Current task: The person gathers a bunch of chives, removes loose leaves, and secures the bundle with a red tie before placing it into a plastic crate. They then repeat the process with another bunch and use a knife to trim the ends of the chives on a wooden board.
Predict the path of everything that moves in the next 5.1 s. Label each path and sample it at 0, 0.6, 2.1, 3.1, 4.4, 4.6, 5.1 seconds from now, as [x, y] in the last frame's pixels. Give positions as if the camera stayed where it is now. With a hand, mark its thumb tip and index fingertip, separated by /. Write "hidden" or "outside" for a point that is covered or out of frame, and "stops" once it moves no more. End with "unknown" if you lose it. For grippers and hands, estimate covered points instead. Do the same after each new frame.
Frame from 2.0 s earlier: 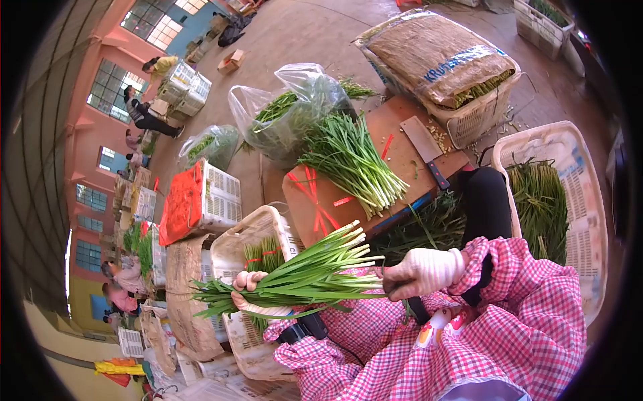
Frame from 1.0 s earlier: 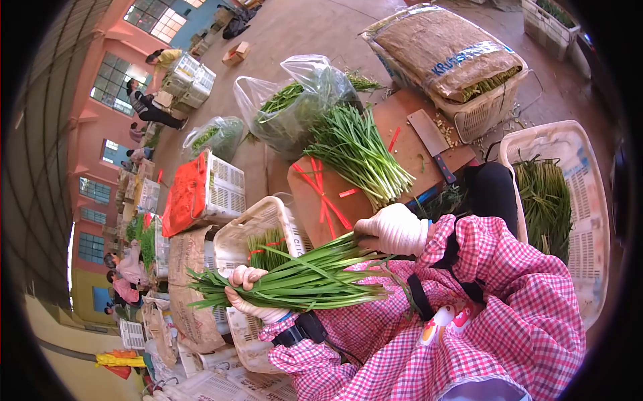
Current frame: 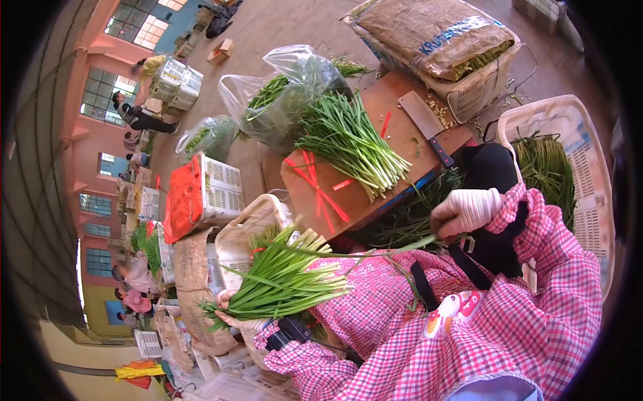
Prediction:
bunch of green chives: [276, 283] [294, 287] [299, 279] [294, 283] [303, 299] [292, 296] [303, 300]
left hand: [218, 310]/[219, 306] [224, 306]/[225, 300] [228, 292]/[235, 290] [223, 295]/[232, 295] [221, 309]/[229, 306] [209, 317]/[219, 313] [217, 309]/[224, 306]
right hand: [443, 235]/[442, 234] [348, 266]/[334, 251] [387, 236]/[376, 235] [351, 267]/[342, 256] [376, 256]/[371, 249] [408, 247]/[403, 241] [380, 259]/[373, 249]

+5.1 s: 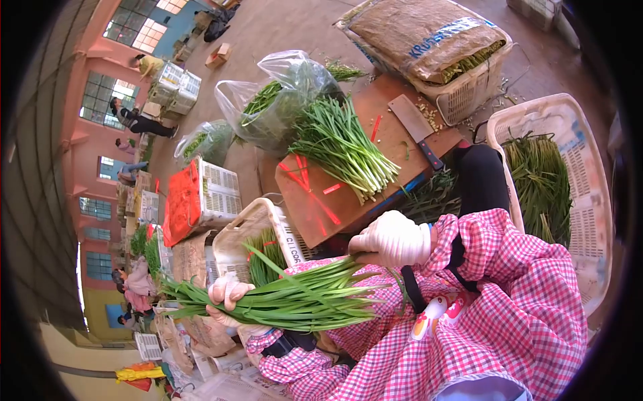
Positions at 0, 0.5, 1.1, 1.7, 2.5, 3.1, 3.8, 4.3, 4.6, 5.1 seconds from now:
bunch of green chives: [289, 299] [281, 290] [266, 279] [291, 259] [248, 251] [312, 180] [297, 271] [270, 277] [277, 277] [289, 276]
left hand: [210, 307]/[217, 304] [208, 303]/[210, 298] [211, 301]/[211, 287] [225, 278]/[234, 267] [224, 230]/[234, 225] [343, 197]/[324, 167] [221, 267]/[226, 252] [210, 294]/[215, 288] [221, 293]/[221, 283] [229, 299]/[223, 286]
right hand: [364, 261]/[357, 251] [391, 227]/[387, 229] [390, 255]/[376, 237] [357, 266]/[349, 258] [346, 264]/[316, 202] [341, 225]/[329, 214] [383, 246]/[380, 248] [424, 242]/[424, 236] [391, 258]/[380, 238] [343, 257]/[337, 249]

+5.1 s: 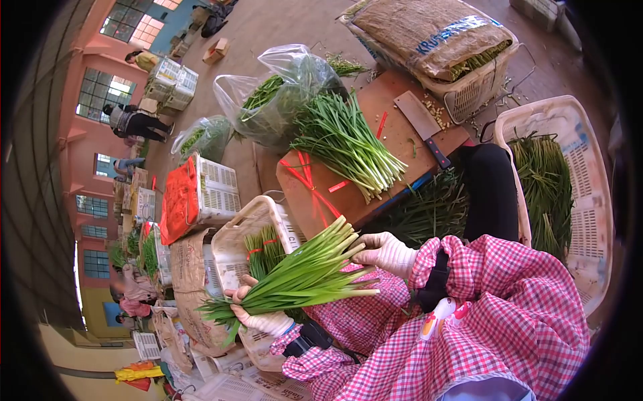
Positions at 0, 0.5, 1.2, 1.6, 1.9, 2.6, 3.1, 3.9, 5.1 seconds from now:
bunch of green chives: [296, 279] [281, 295] [283, 293] [291, 287] [281, 291] [296, 290] [288, 280] [285, 287] [282, 281]
left hand: [233, 304]/[227, 290] [220, 311]/[210, 299] [227, 299]/[219, 283] [227, 294]/[219, 280] [220, 302]/[210, 290] [228, 298]/[225, 288] [228, 297]/[230, 289] [216, 312]/[206, 302] [220, 304]/[218, 299]
right hand: [353, 258]/[346, 250] [436, 246]/[430, 241] [351, 268]/[348, 259] [375, 263]/[371, 262] [449, 235]/[444, 224] [352, 243]/[350, 240] [410, 203]/[399, 200] [345, 276]/[343, 280] [401, 248]/[388, 235]

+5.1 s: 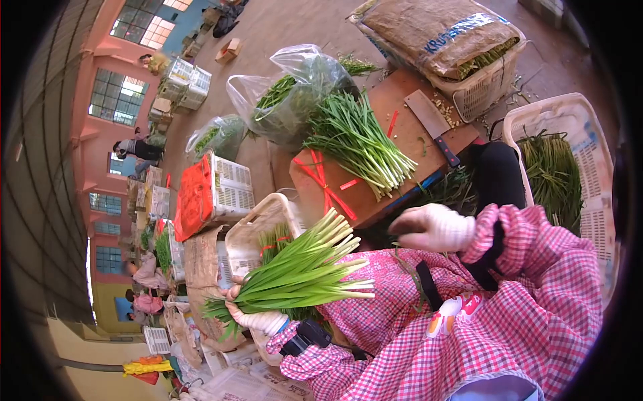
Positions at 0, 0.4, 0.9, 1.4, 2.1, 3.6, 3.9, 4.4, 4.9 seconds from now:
bunch of green chives: [291, 276] [293, 276] [302, 270] [289, 271] [298, 275] [305, 280] [312, 278] [287, 281] [284, 283]
left hand: [230, 297]/[229, 292] [231, 291]/[226, 280] [245, 277]/[237, 260] [223, 278]/[221, 271] [225, 285]/[224, 275] [231, 289]/[228, 278] [234, 288]/[230, 274] [212, 287]/[202, 262] [215, 295]/[208, 279]
right hand: [407, 245]/[395, 232] [360, 237]/[351, 240] [376, 229]/[366, 232] [425, 246]/[420, 255] [367, 262]/[370, 252] [355, 233]/[338, 223] [360, 228]/[347, 223] [407, 239]/[400, 242] [395, 241]/[379, 222]

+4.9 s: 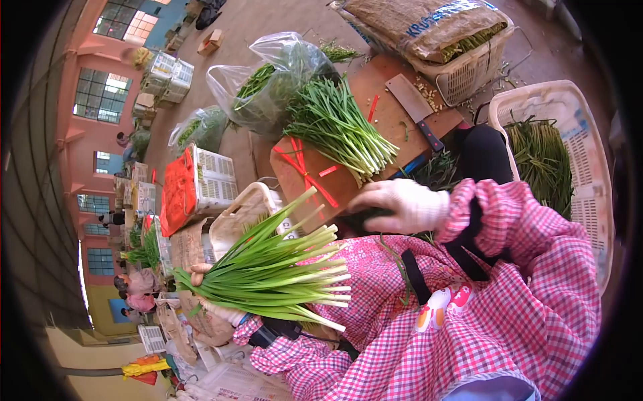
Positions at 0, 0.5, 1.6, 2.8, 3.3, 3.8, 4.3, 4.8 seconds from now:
bunch of green chives: [263, 276] [277, 265] [263, 224] [314, 112] [320, 116] [327, 115] [331, 120] [325, 120]
left hand: [195, 290]/[188, 274] [205, 278]/[199, 264] [210, 210]/[218, 201] [335, 150]/[333, 144] [348, 148]/[330, 146] [347, 147]/[331, 150] [347, 147]/[334, 152] [339, 162]/[332, 160]
right hand: [374, 230]/[356, 210] [333, 226]/[319, 225] [364, 243]/[337, 161] [307, 126]/[308, 120] [321, 120]/[330, 93] [364, 123]/[368, 108] [361, 153]/[362, 133] [357, 143]/[357, 128]

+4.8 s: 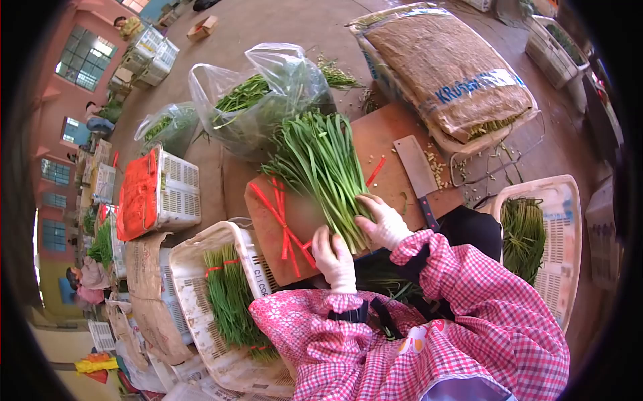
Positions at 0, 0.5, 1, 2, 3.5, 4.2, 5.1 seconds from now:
bunch of green chives: [327, 180] [327, 182] [327, 182] [322, 186] [378, 188] [359, 185] [354, 195]
pile of cleaned chives: [321, 180] [323, 182] [323, 182] [319, 187] [378, 188] [360, 184] [355, 194]
red tie strip: [376, 171] [375, 172] [382, 193] [332, 222] [327, 233] [318, 219] hidden
short red tie strip: [306, 245] [304, 240] [300, 238] [302, 222] [310, 218] hidden hidden
left hand: [335, 236]/[326, 230] [314, 232]/[322, 240] [306, 231]/[316, 235] [308, 223]/[311, 226] [315, 219]/[315, 224] [321, 227]/[316, 224] [327, 224]/[327, 222]
right hand: [359, 219]/[361, 199] [379, 175]/[379, 171] [391, 184]/[392, 189] [342, 225]/[339, 219] [325, 229]/[325, 222] [321, 219]/[321, 213] [329, 216]/[326, 212]

